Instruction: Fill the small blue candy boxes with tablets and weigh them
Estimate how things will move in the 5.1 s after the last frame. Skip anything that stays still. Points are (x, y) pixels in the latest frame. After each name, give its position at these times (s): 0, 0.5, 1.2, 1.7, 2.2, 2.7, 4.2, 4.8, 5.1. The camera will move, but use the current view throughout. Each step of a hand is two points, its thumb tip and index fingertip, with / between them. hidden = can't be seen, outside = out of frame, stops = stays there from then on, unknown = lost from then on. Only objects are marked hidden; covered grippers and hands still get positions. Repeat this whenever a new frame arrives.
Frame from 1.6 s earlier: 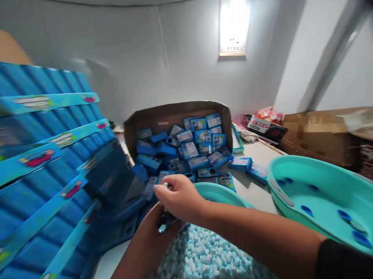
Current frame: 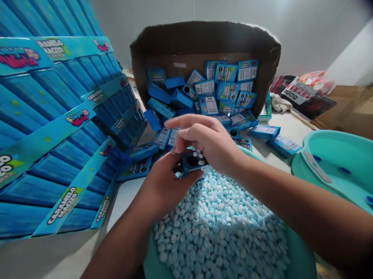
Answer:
small blue candy box: (192, 163) (190, 161) (190, 163) (187, 162) (184, 158) (104, 188) (101, 190) (133, 191) (136, 184)
left hand: (202, 169)/(196, 159) (200, 165)/(191, 152) (201, 167)/(196, 153) (201, 168)/(197, 153) (191, 158)/(171, 132) (91, 173)/(76, 175) (46, 182)/(85, 180) (85, 209)/(89, 177) (142, 261)/(146, 239)
right hand: (180, 131)/(169, 133) (194, 139)/(200, 147) (208, 154)/(216, 165) (197, 154)/(188, 159) (194, 127)/(188, 131) (176, 196)/(176, 171) (194, 201)/(189, 198) (143, 209)/(135, 174) (145, 202)/(144, 176)

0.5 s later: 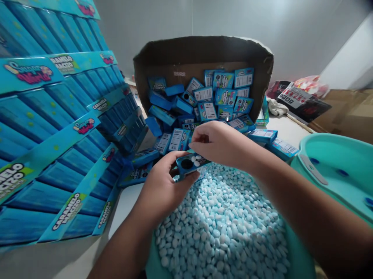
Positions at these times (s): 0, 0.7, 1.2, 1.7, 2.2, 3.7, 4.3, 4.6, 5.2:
small blue candy box: (190, 166) (190, 168) (187, 167) (184, 163) (109, 194) (106, 196) (137, 196) (140, 189) (148, 190)
left hand: (200, 170)/(191, 157) (201, 172)/(196, 158) (200, 172)/(196, 158) (191, 163)/(172, 138) (97, 179)/(83, 181) (57, 189)/(91, 186) (95, 213)/(96, 184) (144, 267)/(147, 246) (148, 275)/(150, 247)
right hand: (194, 145)/(199, 152) (208, 159)/(215, 169) (196, 160)/(188, 164) (193, 134)/(187, 137) (177, 200)/(177, 176) (195, 205)/(189, 202) (146, 213)/(138, 179) (148, 206)/(147, 181) (150, 209)/(152, 183)

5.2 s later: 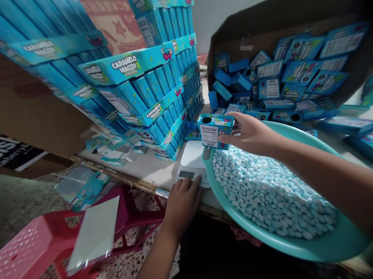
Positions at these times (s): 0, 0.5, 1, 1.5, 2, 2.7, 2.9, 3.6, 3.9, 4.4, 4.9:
small blue candy box: (216, 130) (216, 133) (215, 134) (180, 142) (189, 145) (183, 143) (180, 141) (181, 142) (180, 144) (208, 137) (207, 138)
left hand: (199, 189)/(201, 177) (199, 191)/(201, 176) (193, 180)/(187, 165) (193, 148)/(176, 138) (195, 150)/(186, 137) (190, 148)/(182, 142) (187, 147)/(181, 139) (187, 147)/(180, 138) (193, 152)/(182, 145) (196, 187)/(196, 176) (199, 192)/(201, 179)
right hand: (217, 140)/(218, 128) (217, 142)/(216, 129) (217, 142)/(216, 130) (213, 162)/(206, 148) (230, 187)/(216, 153) (230, 177)/(220, 158) (230, 177)/(220, 158) (230, 177)/(222, 159) (215, 171)/(203, 136) (213, 150)/(209, 137) (213, 150)/(207, 132)

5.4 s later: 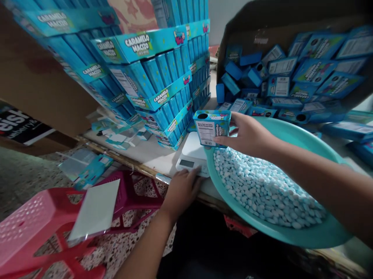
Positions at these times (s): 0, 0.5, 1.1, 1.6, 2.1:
small blue candy box: (213, 128) (201, 131) (197, 129) (191, 130) (195, 134)
left hand: (201, 178)/(201, 169) (202, 143)/(191, 132) (199, 140)/(188, 130) (195, 138)/(186, 131) (198, 142)/(191, 134)
right hand: (214, 138)/(213, 123) (205, 144)/(205, 130) (212, 137)/(210, 126) (221, 149)/(222, 146) (221, 149)/(222, 146)

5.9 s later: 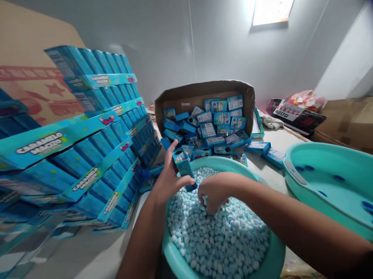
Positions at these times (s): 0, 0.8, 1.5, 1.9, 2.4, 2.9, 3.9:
small blue candy box: (184, 167) (195, 180) (200, 184) (203, 189) (203, 189) (203, 189) (201, 187)
handful of pale blue tablets: (206, 201) (209, 155) (205, 148) (202, 156) (201, 163) (200, 164) (199, 186)
left hand: (193, 178)/(176, 141) (199, 204)/(200, 163) (201, 211)/(204, 170) (202, 219)/(204, 171) (202, 219)/(205, 170) (203, 221)/(205, 171) (204, 219)/(202, 162)
right hand: (209, 214)/(202, 207) (204, 165)/(203, 163) (193, 152)/(194, 153) (193, 144)/(196, 145) (193, 146)/(197, 147) (194, 147)/(197, 152) (191, 148)/(199, 164)

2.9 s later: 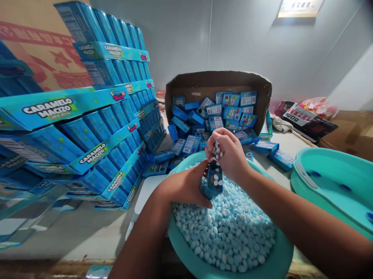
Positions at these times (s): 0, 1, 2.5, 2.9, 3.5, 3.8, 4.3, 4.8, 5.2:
small blue candy box: (213, 181) (211, 178) (208, 177) (209, 176) (208, 177) (209, 178) (154, 157) (145, 180) (148, 182)
handful of pale blue tablets: (217, 153) (215, 175) (212, 171) (211, 171) hidden hidden hidden hidden hidden
left hand: (211, 211)/(216, 163) (213, 210)/(213, 153) (213, 204)/(214, 157) (214, 204)/(214, 159) (213, 204)/(214, 157) (213, 205)/(212, 160) (178, 171)/(150, 138) (160, 184)/(129, 166) (167, 195)/(138, 168)
right hand: (212, 134)/(215, 141) (210, 134)/(216, 153) (198, 148)/(204, 162) (210, 176)/(206, 162) (209, 160)/(207, 165) (205, 161)/(204, 154) (197, 167)/(200, 167) (204, 215)/(196, 196) (204, 205)/(200, 196)

